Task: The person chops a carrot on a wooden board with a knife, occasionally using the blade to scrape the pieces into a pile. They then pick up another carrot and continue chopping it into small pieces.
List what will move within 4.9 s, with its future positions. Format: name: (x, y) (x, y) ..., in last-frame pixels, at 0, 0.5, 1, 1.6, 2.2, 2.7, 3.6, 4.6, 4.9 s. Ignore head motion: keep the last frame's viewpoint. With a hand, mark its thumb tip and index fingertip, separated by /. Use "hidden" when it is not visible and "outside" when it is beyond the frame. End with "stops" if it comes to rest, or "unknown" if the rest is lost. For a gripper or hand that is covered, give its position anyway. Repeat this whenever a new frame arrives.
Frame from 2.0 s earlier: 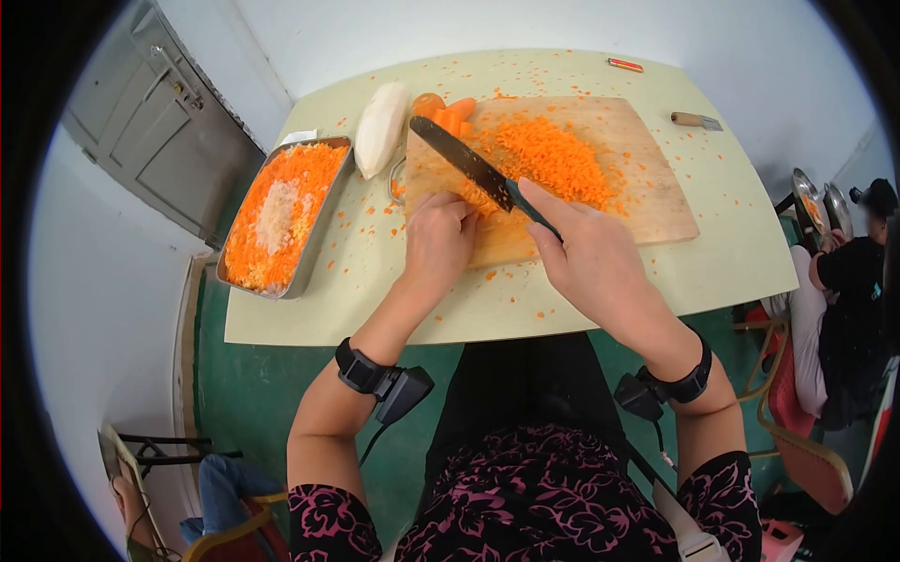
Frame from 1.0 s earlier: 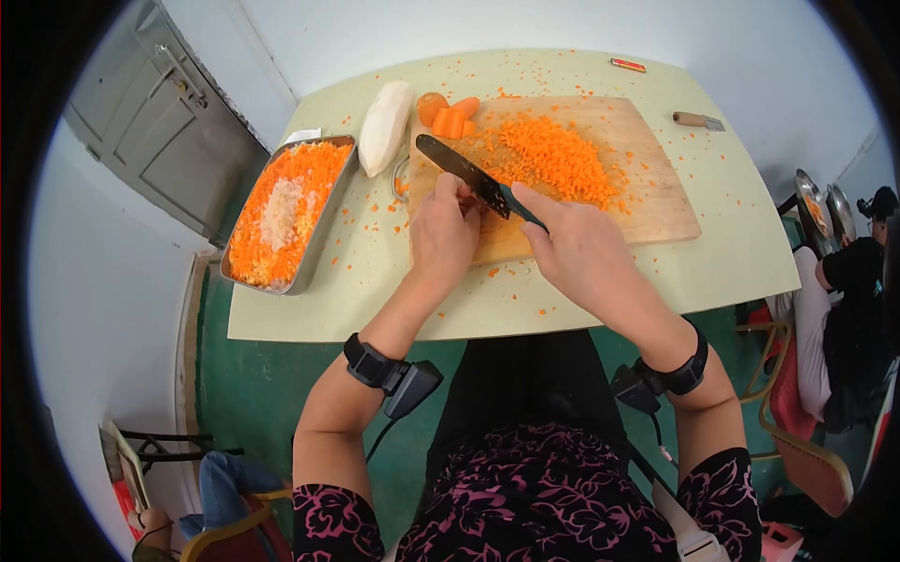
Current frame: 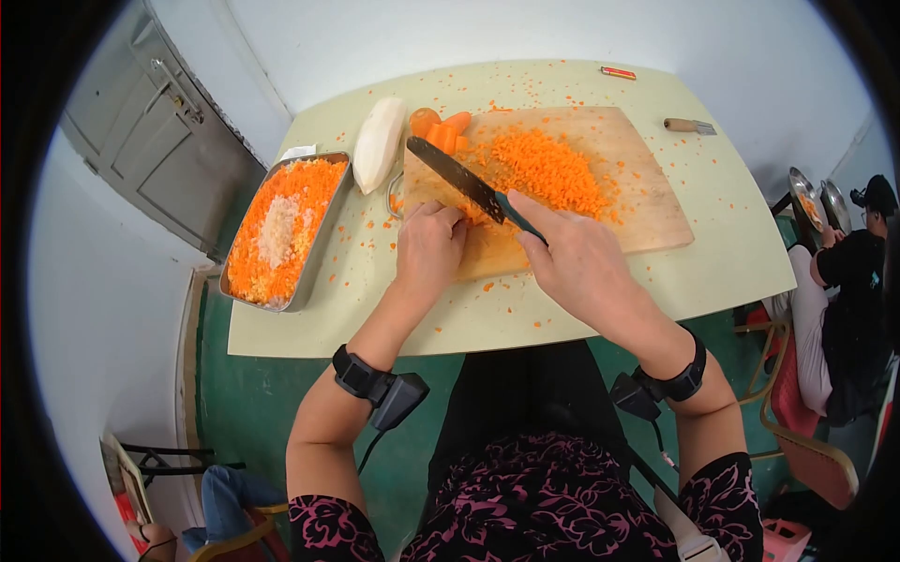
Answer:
black kitchen knife with teal handle: (477, 191) (471, 196) (469, 199) (466, 192) (493, 189) (469, 196) (476, 199) (524, 166) (530, 173)
small bunch of carrot strips: (470, 214) (464, 217) (464, 215) (458, 215) (475, 213) (463, 215) (470, 223) (504, 196) (513, 189)
left hand: (459, 223)/(458, 215) (459, 221)/(457, 215) (456, 224)/(459, 218) (449, 217)/(442, 212) (455, 215)/(460, 211) (455, 228)/(455, 225) (421, 211)/(422, 206) (411, 191)/(398, 177) (417, 208)/(418, 199)
right hand: (529, 237)/(520, 199) (520, 237)/(511, 200) (517, 239)/(512, 202) (519, 238)/(509, 197) (542, 237)/(539, 193) (516, 242)/(512, 200) (521, 247)/(515, 205) (561, 233)/(548, 184) (566, 228)/(557, 198)

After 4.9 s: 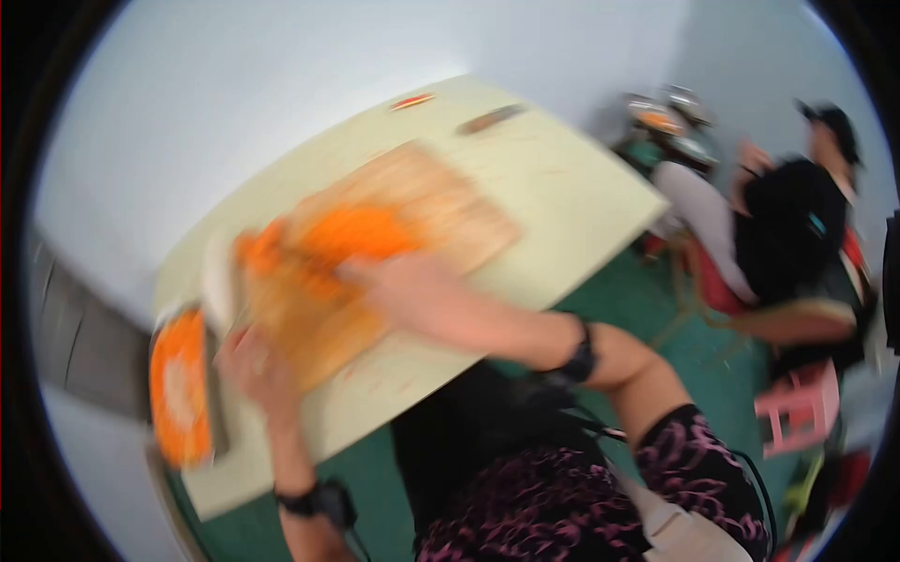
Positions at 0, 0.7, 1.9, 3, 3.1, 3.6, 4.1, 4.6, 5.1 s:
black kitchen knife with teal handle: (323, 264) (312, 277) (333, 237) (335, 239) (336, 258) (327, 261) (325, 267) (333, 257) (327, 297)
pile of diced carrot: (359, 232) (343, 242) (360, 249) (346, 249) (345, 240) (340, 247) (339, 244) (342, 247) (349, 241)
small bunch of carrot strips: (318, 285) (302, 297) hidden hidden hidden hidden hidden hidden hidden
left hand: (260, 335)/(257, 327) (276, 342)/(276, 335) (263, 341)/(257, 326) (276, 338)/(273, 333) (276, 338)/(273, 333) (276, 339)/(274, 335) (275, 339)/(273, 335) (269, 341)/(267, 330) (232, 342)/(222, 326)
right hand: (376, 295)/(358, 272) (371, 297)/(349, 264) (397, 243)/(371, 218) (385, 257)/(368, 227) (383, 273)/(364, 246) (387, 273)/(362, 246) (388, 281)/(366, 253) (395, 270)/(375, 242) (385, 303)/(364, 278)

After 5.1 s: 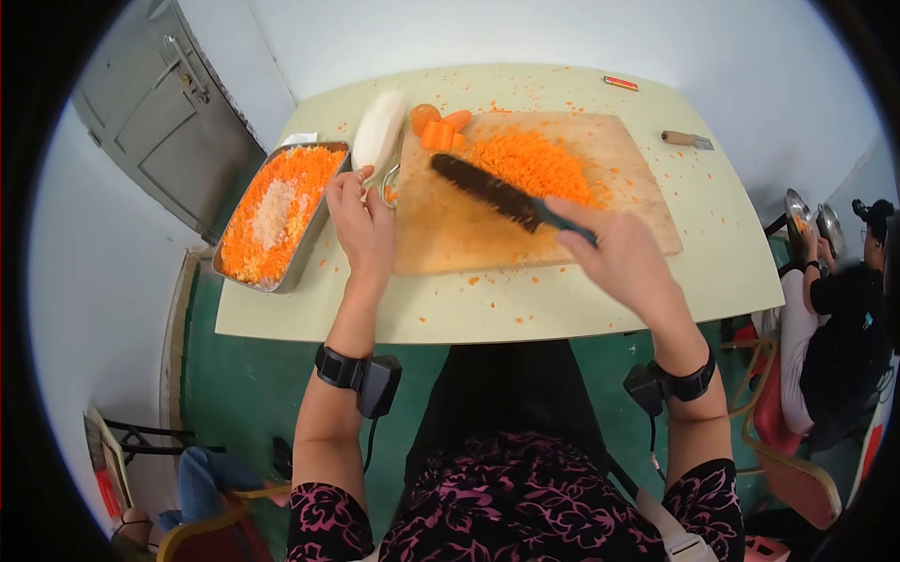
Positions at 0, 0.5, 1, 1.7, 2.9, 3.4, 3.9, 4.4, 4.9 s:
black kitchen knife with teal handle: (512, 202) (587, 153) (584, 157) (584, 159) (575, 159) (539, 190) (535, 182) (538, 187) (540, 195)
stack of carrot slices: (442, 138) (439, 134) (443, 145) (496, 213) (493, 218) (497, 217) stops
left hand: (373, 191)/(371, 172) (428, 140)/(426, 125) (445, 148)/(434, 141) (489, 226)/(490, 209) (477, 215)/(475, 208) (487, 235)/(487, 218) (498, 236)/(494, 220) (490, 234)/(496, 215) (496, 241)/(493, 213)
right hand: (565, 240)/(556, 206) (616, 188)/(611, 172) (609, 199)/(608, 180) (610, 201)/(610, 181) (602, 208)/(606, 175) (586, 241)/(574, 197) (597, 229)/(580, 187) (603, 230)/(581, 193) (599, 254)/(576, 210)

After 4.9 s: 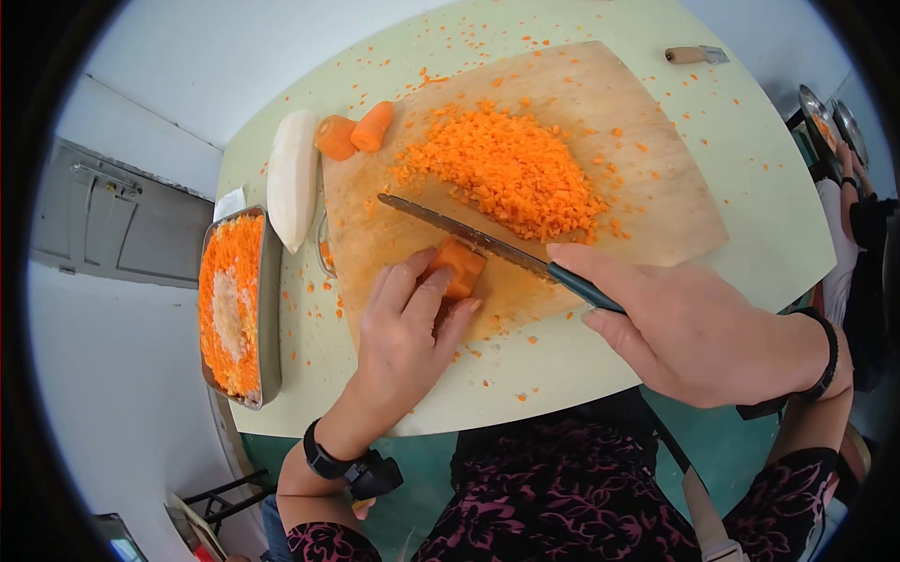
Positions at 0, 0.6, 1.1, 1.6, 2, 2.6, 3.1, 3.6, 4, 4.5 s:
black kitchen knife with teal handle: (503, 250) (499, 284) (499, 284) (451, 250) (470, 274) (469, 282) (441, 232) (459, 280) (430, 242) (447, 278)
left hand: (464, 306)/(447, 274) (461, 297)/(463, 274) (462, 298)/(467, 270) (462, 296)/(461, 268) (464, 302)/(464, 280) (461, 310)/(465, 285) (456, 308)/(455, 278) (454, 326)/(459, 294) (450, 315)/(452, 285) (446, 326)/(452, 297)
right hand: (610, 334)/(566, 264) (620, 375)/(538, 315) (618, 380)/(536, 319) (574, 338)/(496, 272) (593, 355)/(497, 302) (593, 371)/(499, 316) (560, 332)/(479, 261) (586, 361)/(488, 314) (564, 336)/(484, 261) (570, 360)/(472, 303)

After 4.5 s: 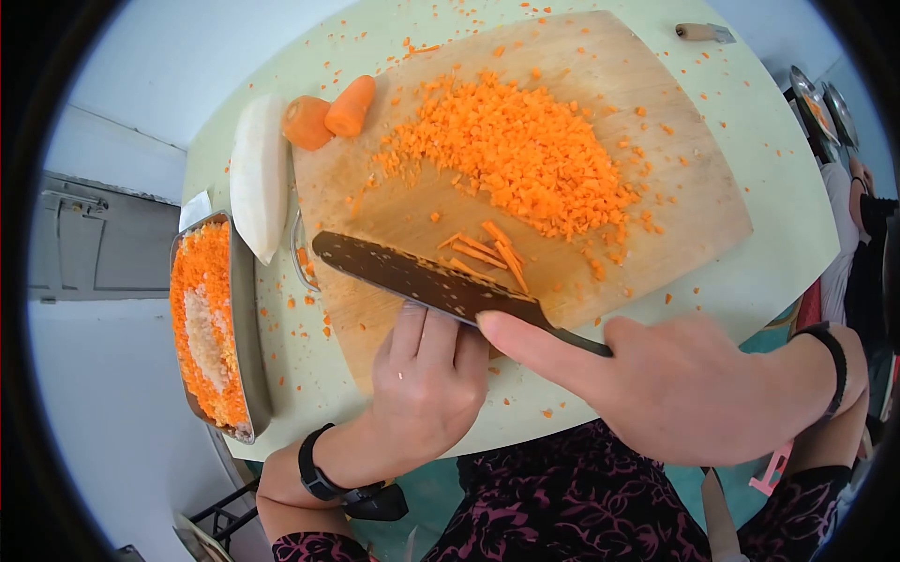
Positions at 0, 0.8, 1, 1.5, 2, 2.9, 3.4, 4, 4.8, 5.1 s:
black kitchen knife with teal handle: (464, 296) (499, 322) (486, 312) (473, 309) (429, 249) (429, 269) (454, 308) (458, 315) (446, 279) (456, 327)
stack of carrot slices: (474, 264) (467, 264) (469, 257) (472, 267) (458, 285) (456, 292) (468, 269) (467, 271) (465, 313) (487, 289)
left hand: (459, 345)/(465, 313) (460, 358)/(468, 324) (459, 356)/(468, 321) (461, 358)/(467, 326) (459, 352)/(462, 320) (460, 354)/(460, 321) (466, 355)/(461, 339) (465, 351)/(458, 344) (464, 362)/(463, 323) (467, 375)/(468, 336)
right hand: (611, 383)/(502, 332) (642, 402)/(552, 367) (630, 385)/(542, 346) (631, 393)/(528, 346) (585, 361)/(481, 266) (579, 353)/(491, 278) (613, 387)/(507, 343) (617, 394)/(530, 337) (560, 363)/(500, 266) (599, 406)/(534, 330)

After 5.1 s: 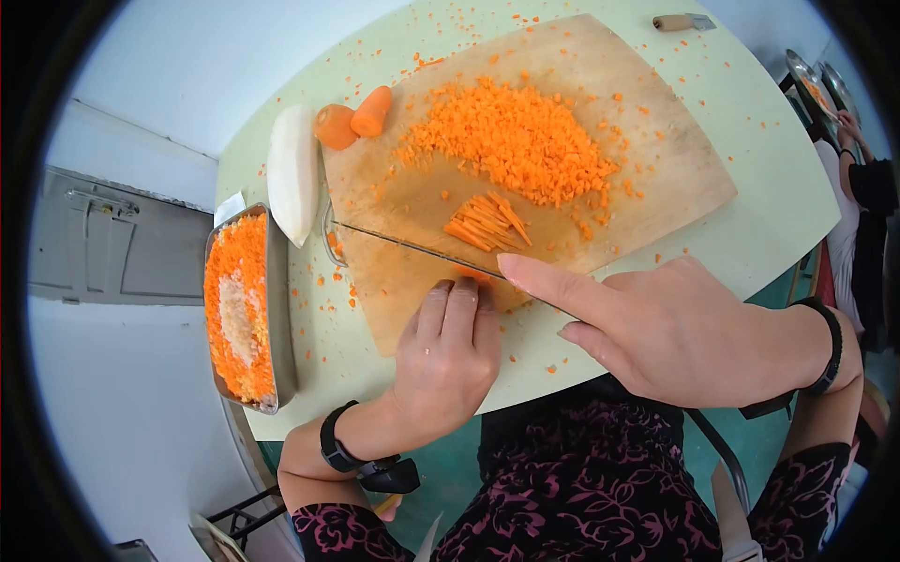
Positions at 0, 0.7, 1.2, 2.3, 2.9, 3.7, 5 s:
black kitchen knife with teal handle: (457, 261) (469, 278) (457, 269) (464, 239) (462, 261) (493, 144) (553, 112)
stack of carrot slices: (482, 235) (482, 228) (484, 222) (486, 228) (482, 228) (492, 232) (509, 238)
left hand: (475, 328)/(474, 289) (477, 324)/(477, 299) (475, 328)/(474, 306) (480, 325)/(478, 276) (483, 319)/(482, 288) (431, 236)/(427, 223) (492, 217)/(480, 195)
right hand: (588, 338)/(520, 260) (601, 360)/(532, 294) (588, 344)/(491, 282) (585, 324)/(524, 239) (577, 351)/(519, 273) (547, 171)/(512, 162) (586, 129)/(569, 142)

